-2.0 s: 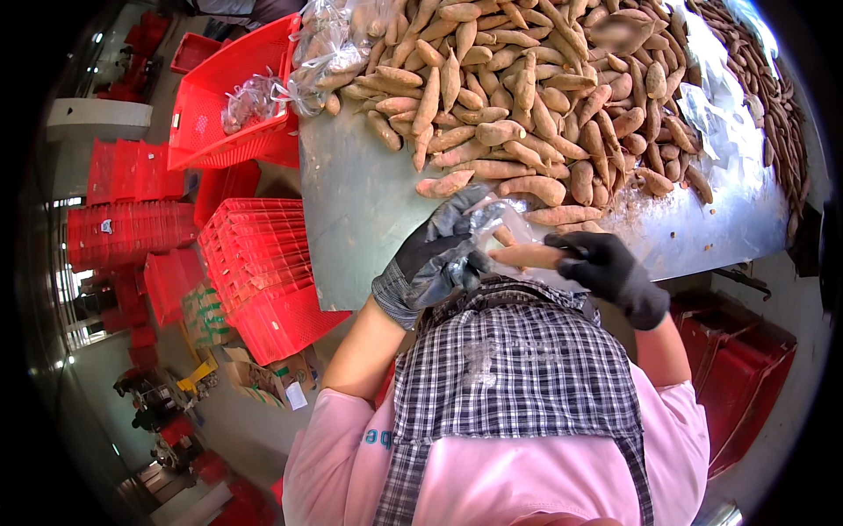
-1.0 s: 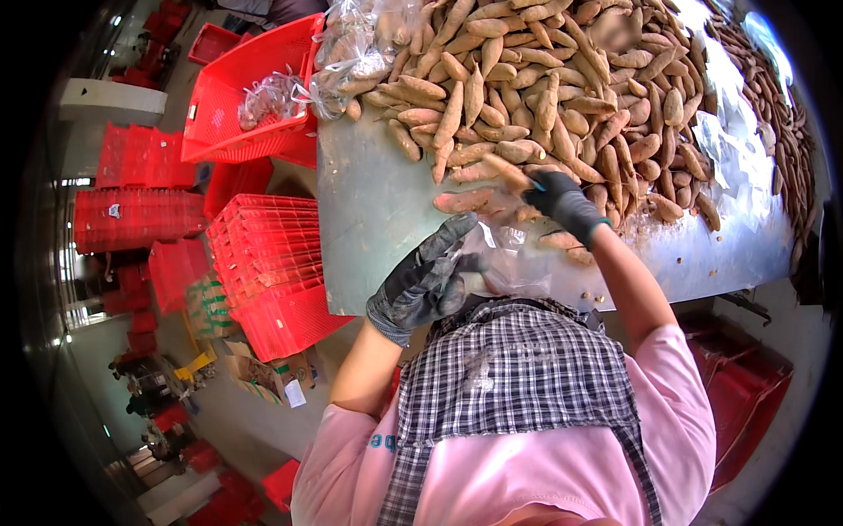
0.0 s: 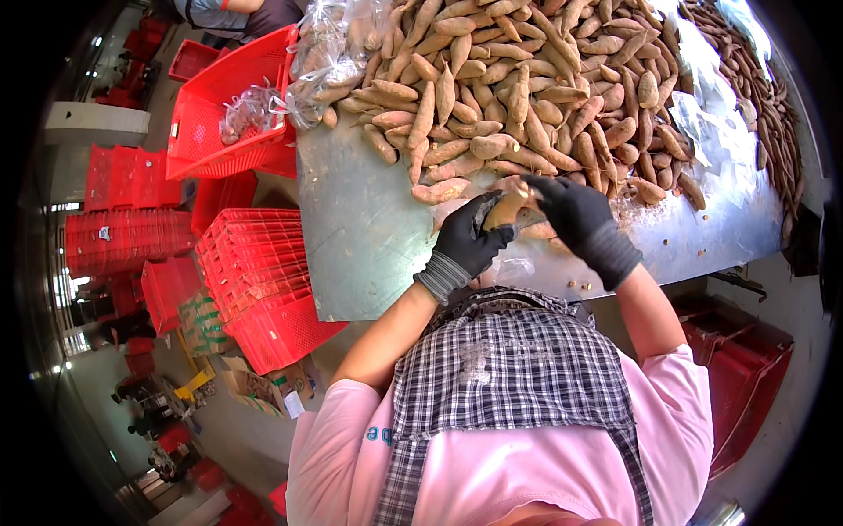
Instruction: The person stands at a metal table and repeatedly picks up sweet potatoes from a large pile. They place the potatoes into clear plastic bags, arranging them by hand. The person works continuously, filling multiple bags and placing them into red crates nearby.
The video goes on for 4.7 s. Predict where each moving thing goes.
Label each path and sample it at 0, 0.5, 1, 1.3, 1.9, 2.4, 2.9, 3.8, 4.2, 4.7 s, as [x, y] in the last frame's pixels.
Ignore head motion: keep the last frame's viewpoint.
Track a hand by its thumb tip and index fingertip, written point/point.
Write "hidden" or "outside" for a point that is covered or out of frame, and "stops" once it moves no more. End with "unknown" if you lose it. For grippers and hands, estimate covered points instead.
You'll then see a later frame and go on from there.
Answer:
clear plastic bag: [501, 260] [499, 260] [498, 253] [493, 259] [473, 258] [481, 239] [497, 253] [496, 254] [510, 264] [514, 268]
long tan sweet potato: [504, 210] [500, 199] [483, 195] [518, 207] [473, 255] hidden hidden hidden hidden hidden
thick tan sweet potato: [529, 159] [529, 159] [529, 159] [529, 159] [529, 159] [529, 159] [529, 159] [547, 167] [517, 197] [514, 213]
left hand: [514, 227]/[501, 194] [458, 187]/[482, 184] [439, 178]/[456, 177] [482, 211]/[473, 180] [454, 237]/[457, 186] [421, 253]/[419, 210] [435, 260]/[449, 229] [474, 215]/[486, 201] [533, 208]/[523, 188] [530, 228]/[513, 202]
right hand: [550, 202]/[537, 178] [542, 214]/[536, 185] [564, 202]/[559, 193] [552, 208]/[546, 198] [501, 253]/[506, 226] [552, 230]/[549, 228] [564, 235]/[562, 238] [581, 183]/[579, 191] [571, 201]/[566, 186] [555, 208]/[538, 188]

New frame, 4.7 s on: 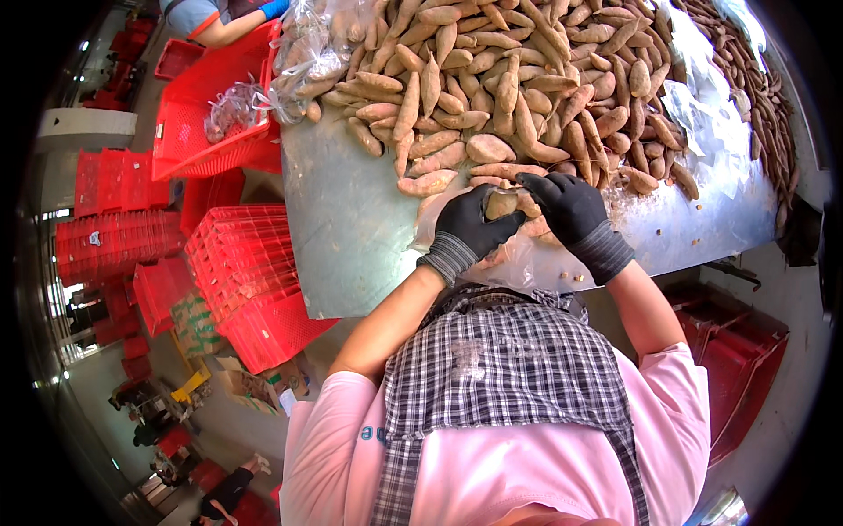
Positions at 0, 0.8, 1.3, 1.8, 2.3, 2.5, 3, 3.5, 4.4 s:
small knife with teal handle: hidden [540, 163] [538, 146] [544, 158] [548, 158] [546, 162] [519, 172] [543, 171] [557, 167]
thick tan sweet potato: [502, 204] [478, 181] [483, 193] [487, 171] [488, 194] [478, 182] [480, 182] [489, 183] [490, 190]
left hand: [519, 219]/[501, 193] [444, 177]/[458, 178] [500, 206]/[483, 180] [469, 177]/[477, 162] [505, 204]/[500, 180] [465, 181]/[477, 171] [448, 179]/[474, 179] [461, 179]/[474, 174] [456, 178]/[479, 175]
right hand: [545, 198]/[527, 178] [527, 192]/[523, 173] [530, 167]/[523, 180] [533, 170]/[521, 154] [533, 170]/[521, 168] [530, 171]/[520, 162] [522, 187]/[519, 162] [525, 184]/[515, 169] [534, 185]/[522, 177]

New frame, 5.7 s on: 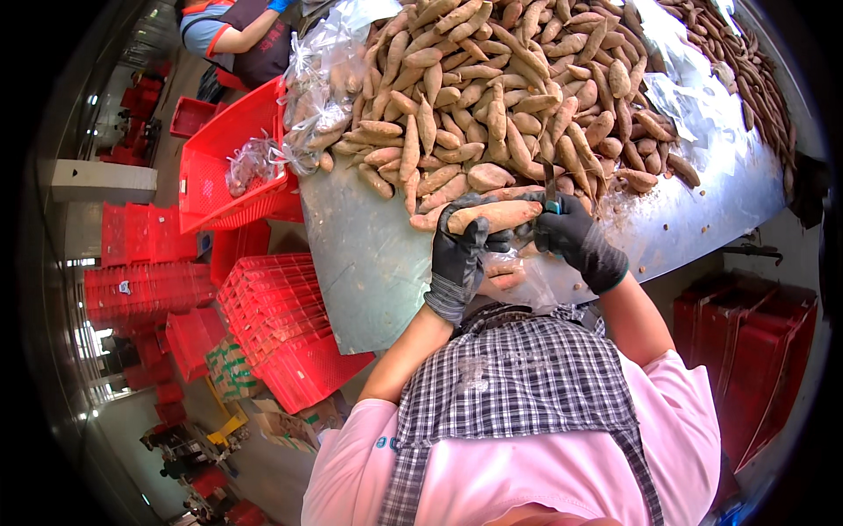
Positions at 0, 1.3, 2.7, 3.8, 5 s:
clear plastic bag: [514, 276] [498, 262] [501, 273] [498, 275] [495, 284]
small knife with teal handle: [551, 193] [559, 191] [563, 223] [559, 230] [540, 198]
thick tan sweet potato: [494, 216] [490, 213] [498, 232] [520, 226] [491, 292]
left hand: [484, 220]/[478, 199] [452, 211]/[473, 207] [495, 254]/[483, 217] [492, 249]/[472, 199] [441, 322]/[451, 283]
right hand: [530, 216]/[522, 204] [556, 194]/[547, 190] [542, 246]/[533, 220] [553, 223]/[531, 222] [564, 267]/[555, 257]

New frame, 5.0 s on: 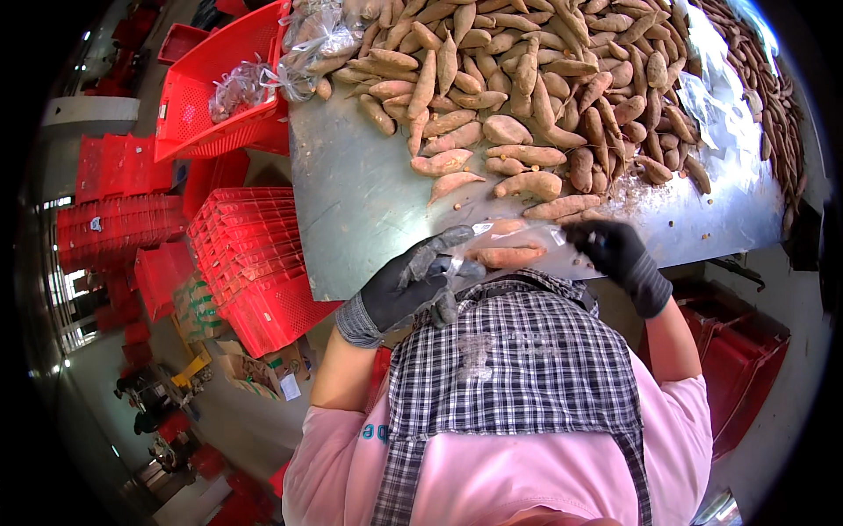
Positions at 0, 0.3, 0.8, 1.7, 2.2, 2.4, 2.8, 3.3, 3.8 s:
clear plastic bag: [507, 247] [500, 248] [513, 240] [519, 244] [516, 235] [515, 234] [516, 239] [495, 235] [498, 244]
small knife with teal handle: [558, 164] [554, 157] [570, 145] [556, 157] [545, 168] [558, 172] [587, 182] hidden hidden
long slender sweet potato: [527, 155] [527, 155] [540, 147] [519, 184] [499, 165] [502, 168] [509, 177] [485, 234] [500, 248]
left hand: [448, 283]/[461, 239] [451, 293]/[473, 253] [456, 209]/[467, 178] [536, 204]/[522, 171] [462, 156]/[478, 157] [462, 160]/[481, 165] [498, 173]/[490, 149] [459, 245]/[462, 180] [433, 258]/[428, 191]
right hand: [577, 242]/[569, 230] [552, 164]/[546, 150] [559, 165]/[559, 151] [562, 175]/[549, 154] [553, 183]/[549, 154] [552, 173]/[547, 152] [567, 199]/[546, 184] [537, 259]/[513, 218] [582, 275]/[572, 252]

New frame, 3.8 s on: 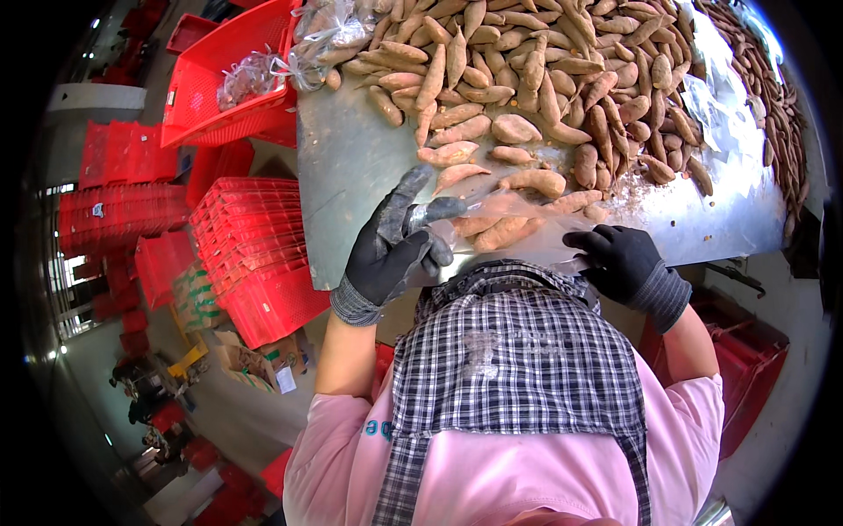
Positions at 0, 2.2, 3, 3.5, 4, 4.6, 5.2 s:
clear plastic bag with white label: hidden [709, 112] [707, 130] [682, 118] [636, 158] [540, 171] [494, 173]
left hand: [438, 240]/[435, 175] [597, 177]/[592, 159] [705, 121]/[697, 108] [672, 81]/[674, 82] [616, 101]/[630, 104] [488, 147]/[513, 143] [460, 180]/[478, 162]
right hand: [586, 266]/[576, 242] [704, 166]/[703, 158] [725, 125]/[723, 112] [715, 121]/[712, 106] [678, 154]/[675, 129] [633, 126]/[589, 118] [567, 148]/[569, 155]

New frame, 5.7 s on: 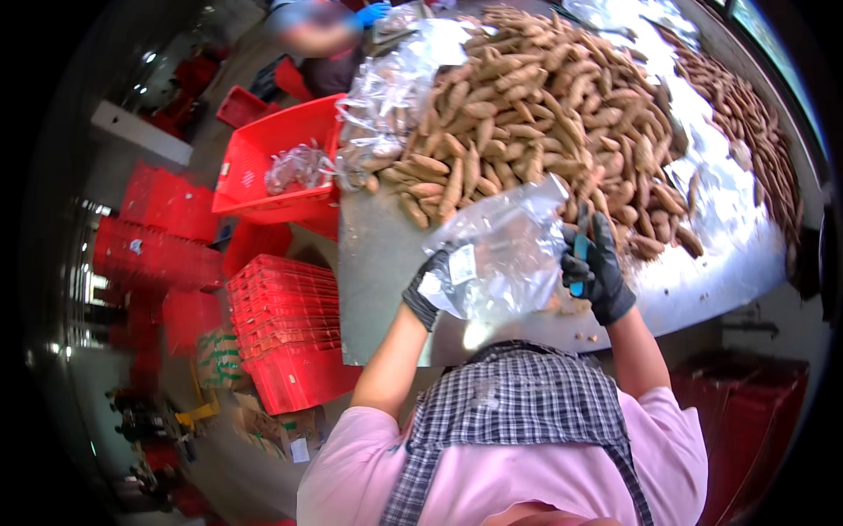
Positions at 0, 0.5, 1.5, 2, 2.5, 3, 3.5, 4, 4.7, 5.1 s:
clear plastic bag with white label: [503, 256] [509, 259] [514, 260] [510, 220] [499, 257] [488, 314] [457, 293] [457, 271] [481, 299] [523, 314]
small knife with teal handle: [581, 241] [582, 242] hidden hidden hidden hidden hidden [583, 238] [585, 261] [557, 276]
tapered sweet potato: hidden hidden hidden hidden hidden [563, 228] [563, 228] [554, 237] [558, 252] [516, 269]
left hand: [457, 246]/[483, 240] [457, 241]/[459, 234] [506, 283]/[478, 236] [474, 247]/[465, 205] [448, 255]/[448, 242] [441, 330]/[455, 331] [398, 280]/[406, 286] [389, 270]/[393, 238] [448, 298]/[453, 278] [525, 284]/[525, 269]
right hand: [601, 217]/[563, 231] [563, 253]/[561, 258] [552, 253]/[559, 247] [574, 223]/[571, 204] [536, 283]/[537, 272] [547, 312]/[546, 304] [560, 258]/[562, 240] [571, 240]/[570, 251] [559, 277]/[563, 252] [548, 288]/[546, 264]

